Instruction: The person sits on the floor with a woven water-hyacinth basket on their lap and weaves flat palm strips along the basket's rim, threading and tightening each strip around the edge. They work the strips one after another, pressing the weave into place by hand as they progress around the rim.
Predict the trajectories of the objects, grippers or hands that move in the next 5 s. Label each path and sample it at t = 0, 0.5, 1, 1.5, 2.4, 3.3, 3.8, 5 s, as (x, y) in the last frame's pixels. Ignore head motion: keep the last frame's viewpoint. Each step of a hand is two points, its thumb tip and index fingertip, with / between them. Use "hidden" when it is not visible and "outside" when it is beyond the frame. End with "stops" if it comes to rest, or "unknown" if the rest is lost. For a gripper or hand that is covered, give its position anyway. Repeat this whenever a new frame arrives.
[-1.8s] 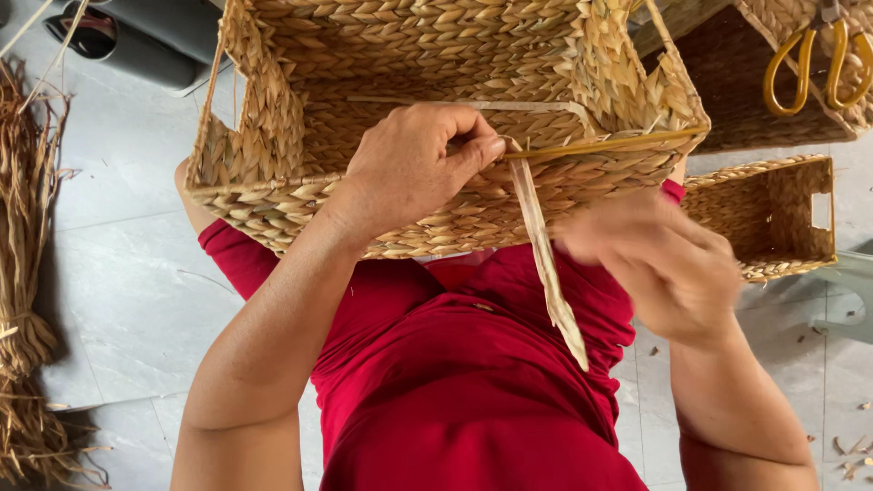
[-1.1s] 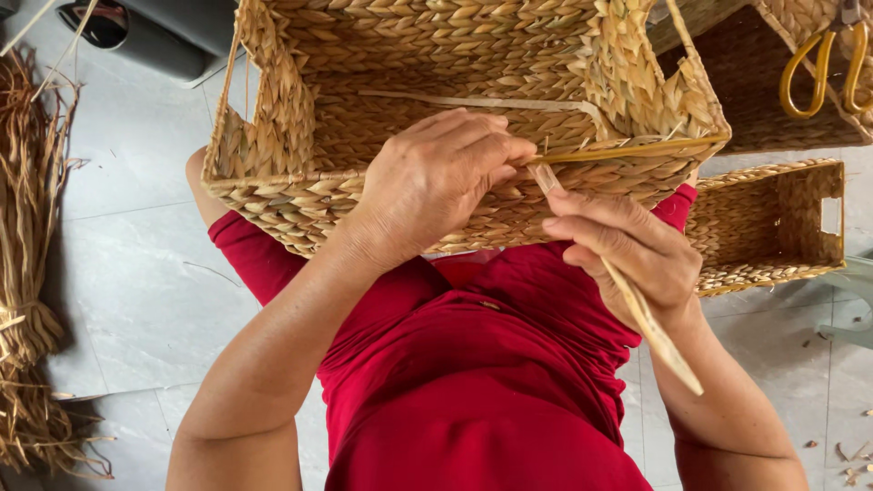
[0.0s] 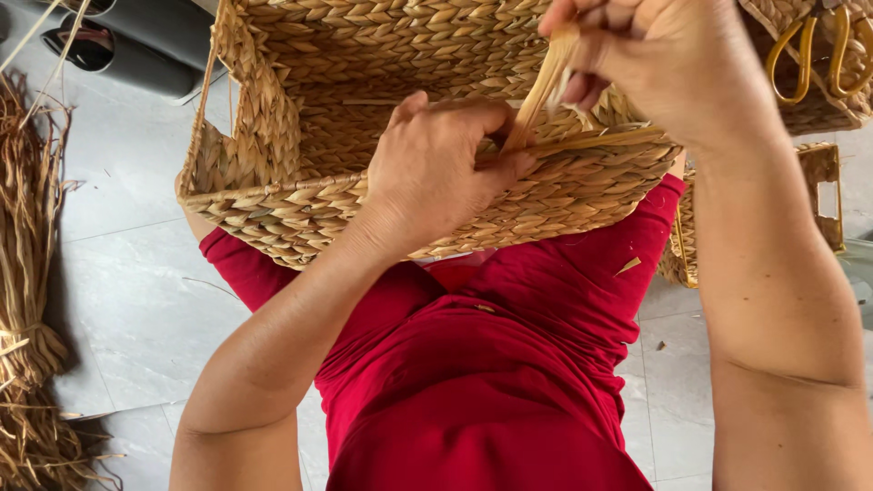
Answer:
flat pale palm weaving strip: (548, 71) (533, 87) (521, 98) (608, 212) (555, 56) (529, 122) (526, 121) (538, 70)
left hand: (524, 161)/(499, 157) (526, 165)/(502, 141) (501, 132)/(505, 141) (516, 137)/(503, 139) (541, 141)/(531, 131) (517, 169)/(501, 139) (514, 146)/(508, 139) (536, 162)/(516, 143)
right hand: (555, 26)/(543, 26) (535, 106)/(523, 100) (562, 166)/(555, 150) (677, 251)/(684, 249) unknown

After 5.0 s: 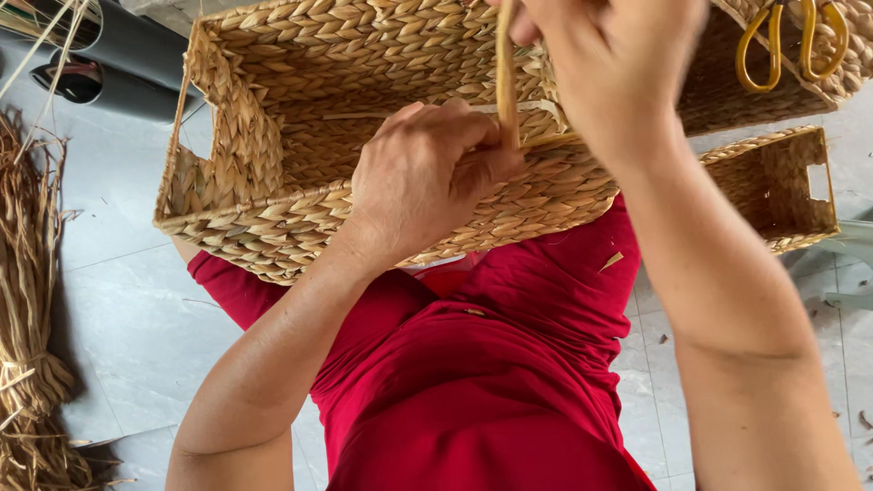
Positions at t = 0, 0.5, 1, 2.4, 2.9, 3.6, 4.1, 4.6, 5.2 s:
flat pale palm weaving strip: (506, 75) (530, 84) (522, 127) (588, 172) (548, 105) (531, 115) (531, 135) (542, 141) (583, 170)
left hand: (511, 164)/(491, 147) (526, 169)/(506, 154) (517, 173)/(494, 149) (513, 155)/(503, 137) (528, 161)/(524, 139) (526, 158)/(509, 143) (523, 158)/(508, 134) (523, 133)/(506, 140) (522, 173)/(525, 150)

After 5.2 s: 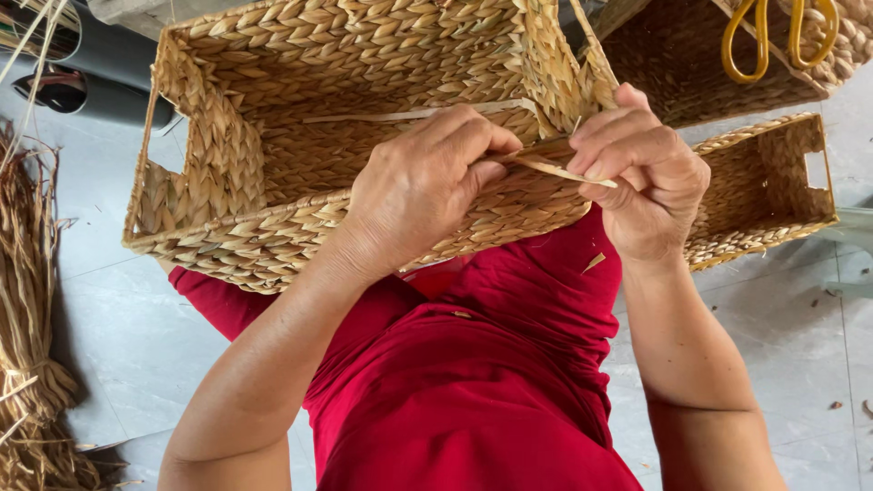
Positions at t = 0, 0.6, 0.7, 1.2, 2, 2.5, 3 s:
flat pale palm weaving strip: (559, 170) (518, 70) (523, 94) (527, 131) (536, 143) (539, 152) (548, 152)
left hand: (500, 174)/(501, 151) (522, 135)/(509, 130) (526, 139)/(517, 127) (532, 163)/(505, 136) (511, 130)/(508, 145) (515, 136)/(506, 129) (498, 158)/(521, 139)
right hand: (587, 188)/(603, 177) (537, 81)/(500, 79) (532, 92)/(508, 83) (537, 112)/(531, 97) (564, 139)/(557, 110) (546, 156)/(558, 150) (553, 148)/(567, 146)

